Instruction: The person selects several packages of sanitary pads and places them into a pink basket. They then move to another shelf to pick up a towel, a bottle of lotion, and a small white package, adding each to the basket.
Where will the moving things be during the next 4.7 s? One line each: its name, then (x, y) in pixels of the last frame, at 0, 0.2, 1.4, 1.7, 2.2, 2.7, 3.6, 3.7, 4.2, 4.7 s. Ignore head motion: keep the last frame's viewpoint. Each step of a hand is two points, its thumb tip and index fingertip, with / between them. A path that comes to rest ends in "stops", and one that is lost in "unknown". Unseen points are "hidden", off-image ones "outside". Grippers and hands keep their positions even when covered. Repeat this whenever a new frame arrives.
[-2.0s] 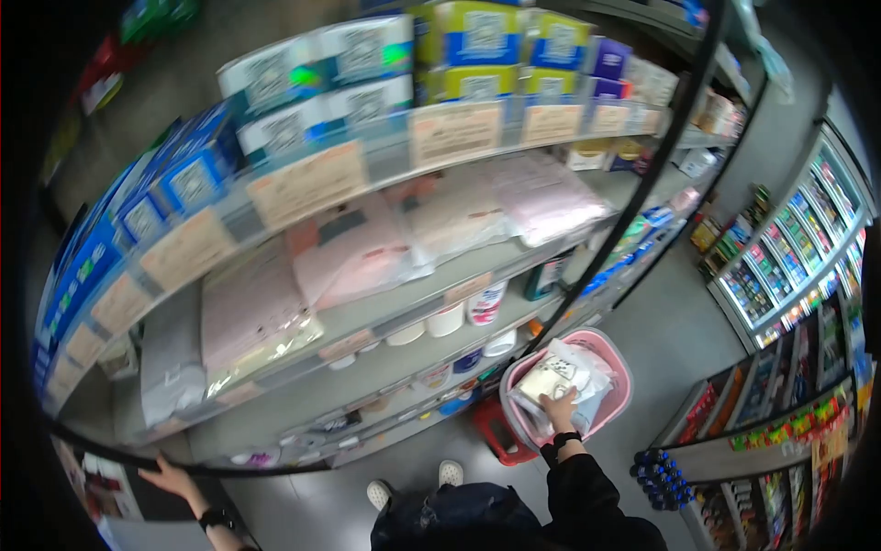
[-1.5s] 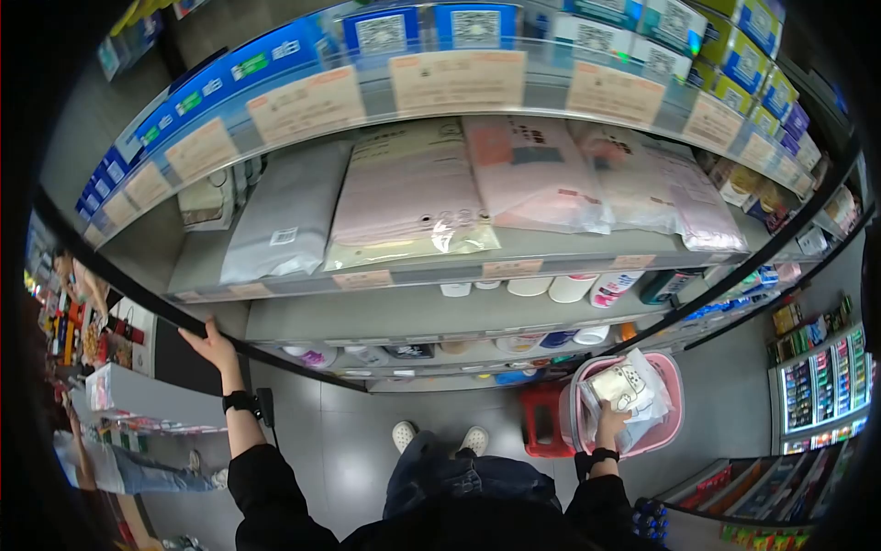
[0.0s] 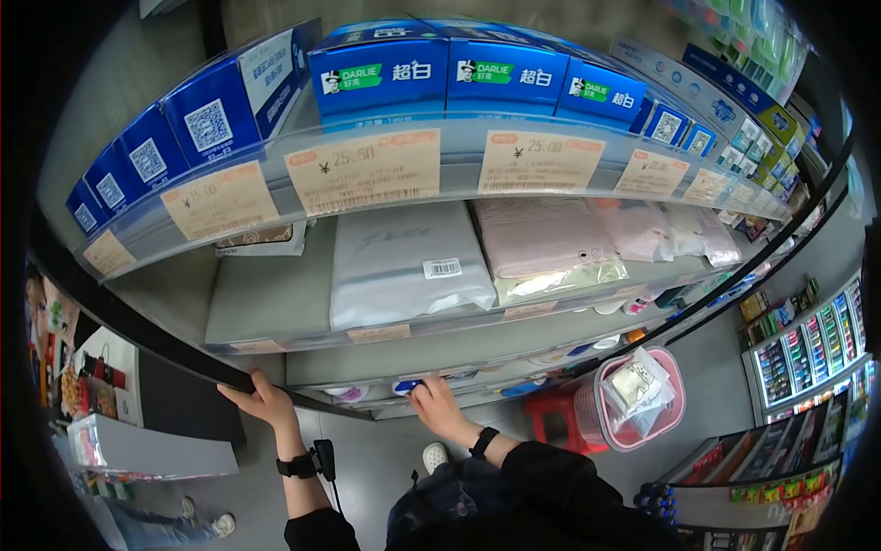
white bottle with blue cap: (407, 387) (409, 391) (666, 414) (634, 430) stops
dark blue container: (582, 346) (582, 346) (582, 346) (582, 346) (582, 346) (582, 346) (597, 344) (602, 347) (588, 346) (592, 344)
left hand: (248, 370)/(221, 370) (249, 369)/(218, 378) (229, 363)/(204, 371) (237, 365)/(207, 373) (251, 373)/(212, 378) (393, 452)/(389, 445) (467, 439)/(468, 435) (473, 439)/(476, 437) (471, 450)/(474, 451) (480, 443)/(480, 436)
right hand: (412, 398)/(415, 392) (410, 402)/(418, 390) (659, 415)/(664, 410) (631, 433)/(634, 428) (634, 407)/(632, 393) (612, 338)/(623, 323) (605, 350)/(611, 323) (611, 359)/(615, 331) (599, 343)/(598, 322) (614, 343)/(616, 332)

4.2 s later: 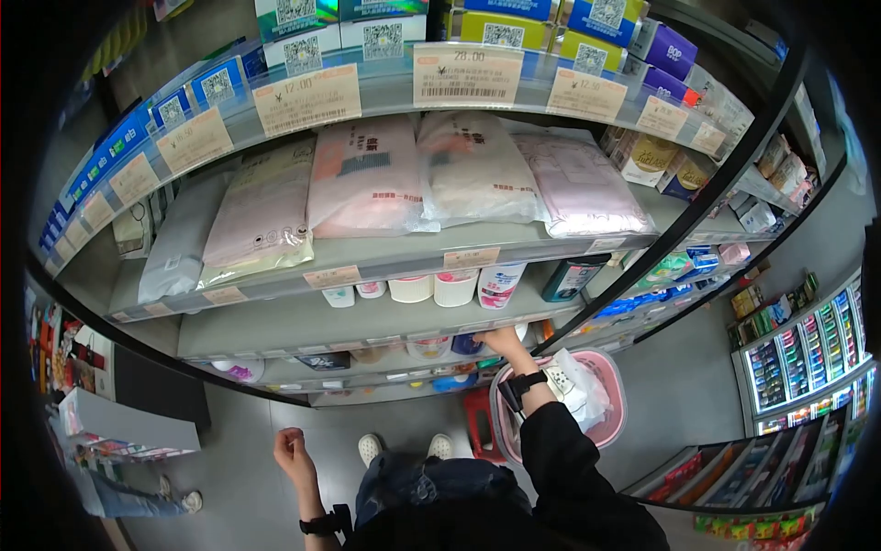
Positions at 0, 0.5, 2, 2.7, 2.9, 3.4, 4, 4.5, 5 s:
white and pink shampoo bottle with blue cap: (498, 285) (498, 285) (614, 381) (600, 422) hidden hidden hidden hidden hidden
white and pink shampoo bottle with blue cap: hidden hidden (491, 276) (491, 276) (491, 276) (493, 276) (578, 352) (547, 425) (532, 434)
left hand: (297, 433)/(299, 434) (290, 425)/(290, 419) (295, 335)/(286, 310) (296, 336)/(287, 313) (296, 335)/(288, 314) stops
right hand: (473, 340)/(476, 316) (493, 342)/(499, 329) (609, 380)/(614, 376) (592, 427)/(597, 422) (583, 380)/(587, 372) (498, 274)/(523, 241) (583, 363)/(613, 351) (545, 433)/(554, 417) (532, 424)/(534, 419)

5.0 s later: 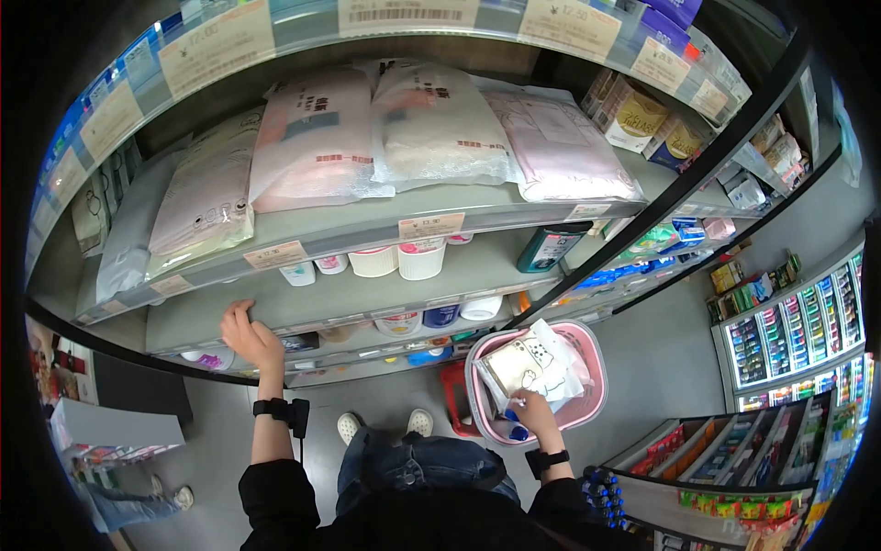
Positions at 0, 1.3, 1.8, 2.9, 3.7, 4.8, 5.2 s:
white lotion bottle with pink label: (421, 259) (552, 342) (587, 402) hidden hidden hidden hidden
ribbed cream bottle with pink label: (373, 262) (373, 262) (373, 262) (373, 262) (373, 262) (544, 344) (599, 403)
right hand: (510, 402)/(512, 396) (547, 361)/(583, 344) (593, 392)/(607, 404) (412, 245)/(418, 217) (414, 229)/(422, 211) (546, 355)/(579, 342) (606, 394)/(627, 393)

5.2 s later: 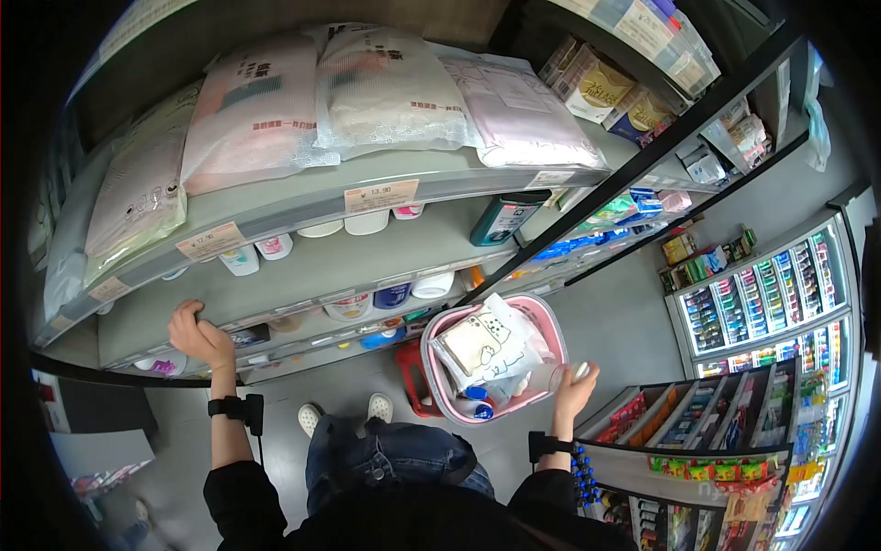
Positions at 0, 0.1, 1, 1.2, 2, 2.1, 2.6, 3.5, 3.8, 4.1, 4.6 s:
small pale bottle with pink label: (274, 247) (274, 247) (274, 247) (274, 247) (274, 247) (274, 247) (274, 247) (510, 322) (536, 374) (498, 395) hidden
right hand: (569, 366)/(590, 364) (564, 370)/(583, 368) (420, 298)/(423, 280) (335, 254)/(337, 221) (314, 219)/(317, 193) (322, 208)/(322, 191) (256, 241)/(259, 218) (520, 337)/(543, 318) (536, 380)/(549, 364) (496, 399)/(507, 388) (484, 394)/(493, 385)

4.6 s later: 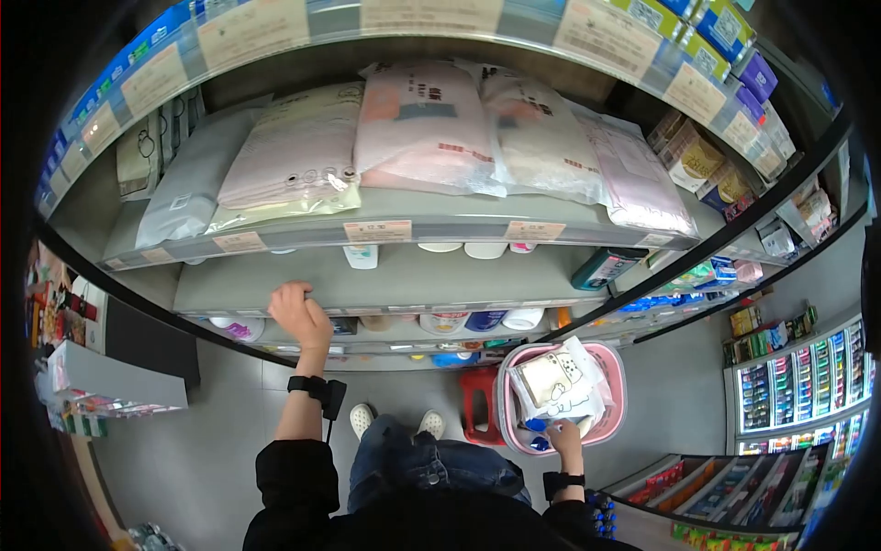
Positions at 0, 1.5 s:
right hand: (546, 428)/(555, 421) (339, 234)/(346, 218)

